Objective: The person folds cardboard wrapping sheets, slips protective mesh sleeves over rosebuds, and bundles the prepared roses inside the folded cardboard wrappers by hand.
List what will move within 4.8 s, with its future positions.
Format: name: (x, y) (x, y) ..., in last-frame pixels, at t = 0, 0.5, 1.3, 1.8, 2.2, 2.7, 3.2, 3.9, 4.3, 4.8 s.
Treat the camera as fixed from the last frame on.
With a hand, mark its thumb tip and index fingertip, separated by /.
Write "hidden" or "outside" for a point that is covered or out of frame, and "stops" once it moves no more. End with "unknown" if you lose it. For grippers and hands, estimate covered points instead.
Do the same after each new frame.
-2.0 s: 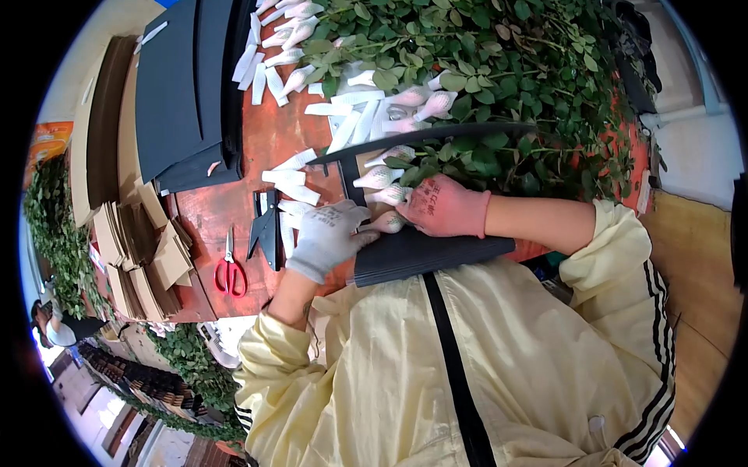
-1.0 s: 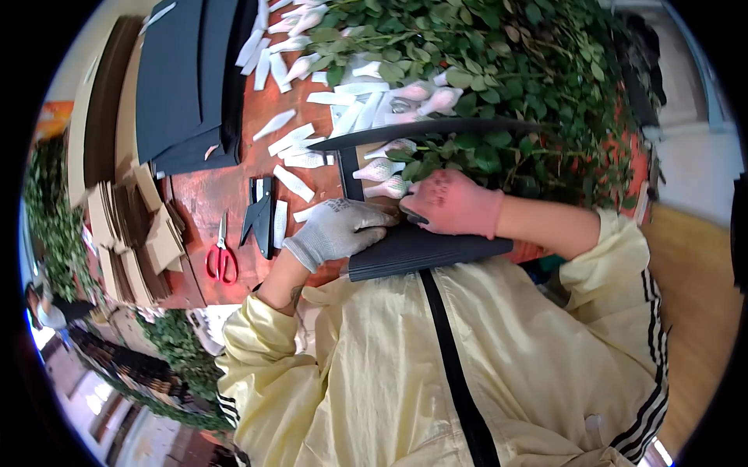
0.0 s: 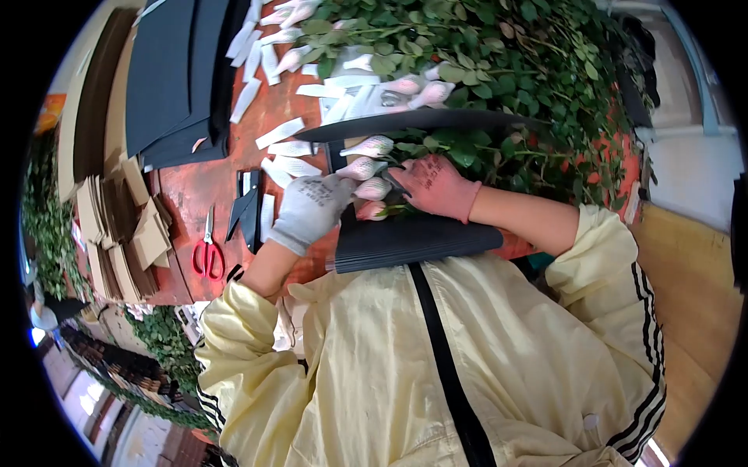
white mesh sleeve: (370, 189) (324, 202) (283, 197) hidden hidden hidden hidden hidden hidden hidden
white mesh sleeve: (359, 169) (359, 169) (359, 169) (369, 170) (369, 169) (357, 173) (296, 163) hidden hidden hidden
white mesh sleeve: (370, 147) (370, 147) (370, 147) (370, 147) (370, 147) (370, 147) (370, 147) (370, 147) (358, 151) (326, 157)
left hand: (340, 196)/(345, 185) (315, 206)/(325, 187) (370, 214)/(374, 197) (349, 181)/(344, 167) (348, 182)/(341, 174) (322, 187)/(314, 180) (375, 198)/(375, 174) (360, 189)/(365, 168) (322, 163)/(330, 152) (364, 175)/(365, 153)
right hand: (406, 189)/(397, 173) (405, 192)/(388, 177) (410, 179)/(392, 158) (411, 174)/(390, 154) (410, 174)/(387, 152) (408, 174)/(386, 153) (411, 181)/(393, 159) (397, 162)/(382, 137) (399, 162)/(386, 138) (390, 157)/(382, 147)

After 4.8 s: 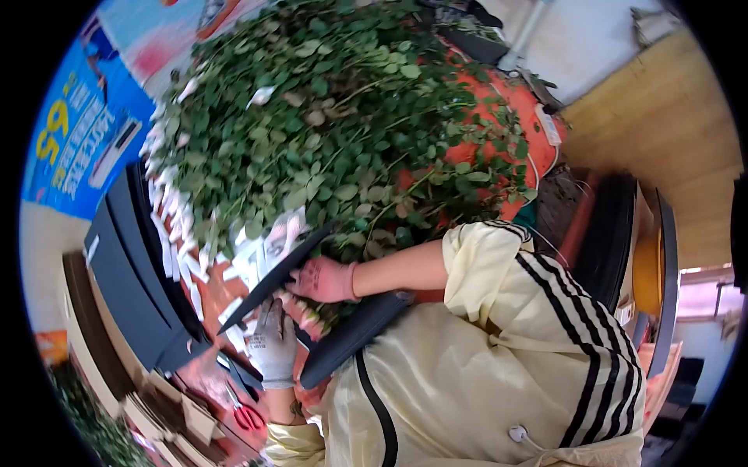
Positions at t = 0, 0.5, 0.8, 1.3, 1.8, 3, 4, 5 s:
pink rose stem: (284, 298) (279, 301) (299, 293) (277, 309) (283, 298) (278, 305) stops
pink rose stem: hidden hidden hidden hidden hidden (159, 336) (325, 277) (290, 321)
white mesh sleeve: (267, 314) (250, 332) (250, 332) (250, 332) hidden hidden hidden hidden
left hand: (286, 318)/(278, 303) (307, 333)/(301, 317) (308, 333)/(302, 319) (309, 331)/(304, 317) (301, 328)/(293, 310) (175, 378)/(149, 323) (228, 377)/(150, 330) (262, 391)/(231, 379)
right hand: (302, 288)/(294, 285) (303, 288)/(290, 281) (324, 282)/(300, 268) (309, 287)/(286, 278) (313, 284)/(297, 282) (245, 165)/(251, 171) (336, 260)/(302, 233) (346, 286)/(300, 267)

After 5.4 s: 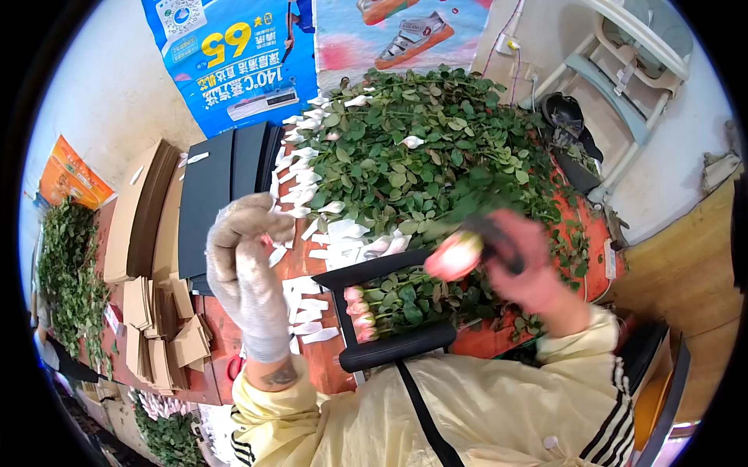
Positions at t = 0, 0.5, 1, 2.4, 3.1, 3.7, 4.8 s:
pink rose stem: (453, 257) (642, 173) (683, 62) (351, 292) stops
left hand: (245, 241)/(263, 212) (346, 321)/(349, 302) (356, 316)/(357, 296) (376, 337)/(365, 307) (362, 308)/(362, 289) (351, 298)/(358, 290) (354, 306)/(358, 296)
right hand: (502, 241)/(495, 208) (655, 174)/(659, 171) unknown

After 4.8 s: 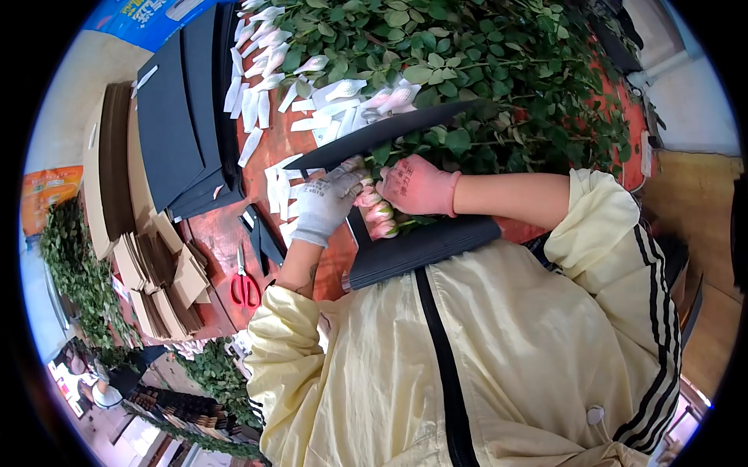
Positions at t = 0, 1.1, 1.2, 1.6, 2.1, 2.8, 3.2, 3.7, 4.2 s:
black corrugated wrapping sheet: (167, 121) (167, 121) (167, 121) (167, 121) (168, 122) (306, 64) (373, 114) (374, 143) (392, 138)
left hand: (357, 186)/(360, 171) (374, 208)/(362, 172) (374, 213)/(362, 171) (376, 213)/(361, 166) (178, 188)/(168, 163) (277, 211)/(283, 171) (290, 254)/(302, 234) (343, 215)/(342, 228) (195, 280)/(169, 256)
right hand: (394, 191)/(395, 188) (398, 216)/(399, 200) (409, 227)/(406, 209) (404, 230)/(400, 215) (406, 232)/(406, 215) outside (484, 159)/(474, 105) (441, 222)/(412, 198) (412, 227)/(388, 211)

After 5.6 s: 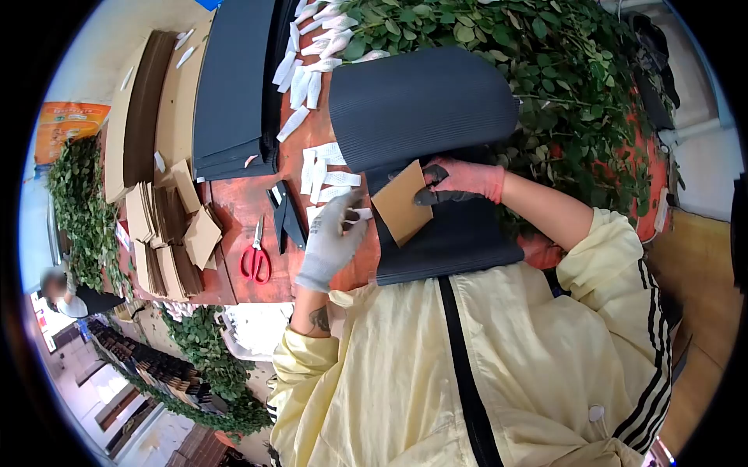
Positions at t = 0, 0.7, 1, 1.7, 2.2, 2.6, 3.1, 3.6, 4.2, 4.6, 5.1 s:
left hand: (368, 222)/(357, 184) (393, 218)/(368, 175) (391, 219)/(365, 176) (381, 230)/(367, 194) (379, 227)/(366, 189) (377, 229)/(362, 186) (359, 176)/(375, 151) (357, 187)/(357, 161) (412, 263)/(413, 243) (439, 286)/(418, 257) (330, 100)/(349, 98)
right hand: (418, 203)/(409, 192) (423, 186)/(412, 181) (430, 196)/(427, 195) (430, 190)/(445, 186) (431, 179)/(435, 189) (431, 188)/(442, 190) (428, 199)/(421, 190) (430, 210)/(422, 196) (437, 215)/(418, 192) (445, 227)/(418, 195) (513, 4)/(513, 0)

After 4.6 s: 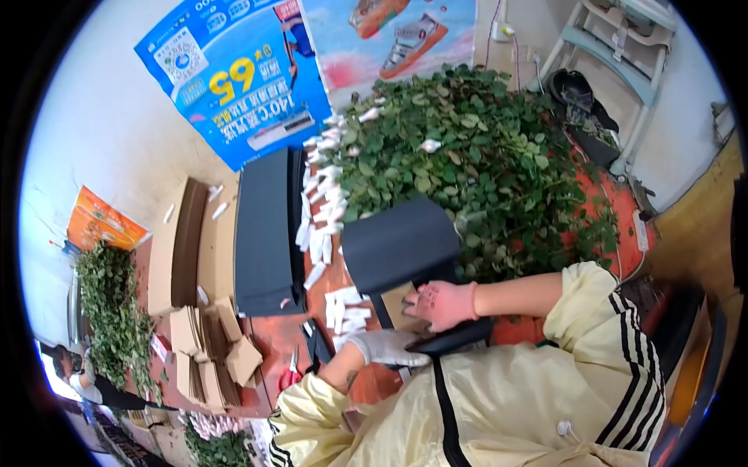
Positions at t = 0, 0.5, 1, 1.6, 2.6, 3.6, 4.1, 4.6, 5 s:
bunch of roses in mesh sleeves: hidden (443, 146) (576, 11) (346, 181) (354, 187) (450, 51) (369, 142) (471, 51) hidden
left hand: (430, 363)/(418, 355) (339, 256)/(349, 254) (340, 205)/(333, 183) (329, 182)/(335, 178) (314, 180)/(333, 169) (339, 144)/(337, 132) (341, 147)/(346, 149) (282, 129)/(312, 127) (248, 269)/(267, 247)
right hand: (431, 327)/(408, 310) (449, 144)/(450, 140) (576, 20)/(580, 17) (360, 180)/(344, 162) (378, 180)/(369, 172) (454, 58)/(452, 25) (396, 137)/(378, 119) (475, 71)/(479, 46) unknown

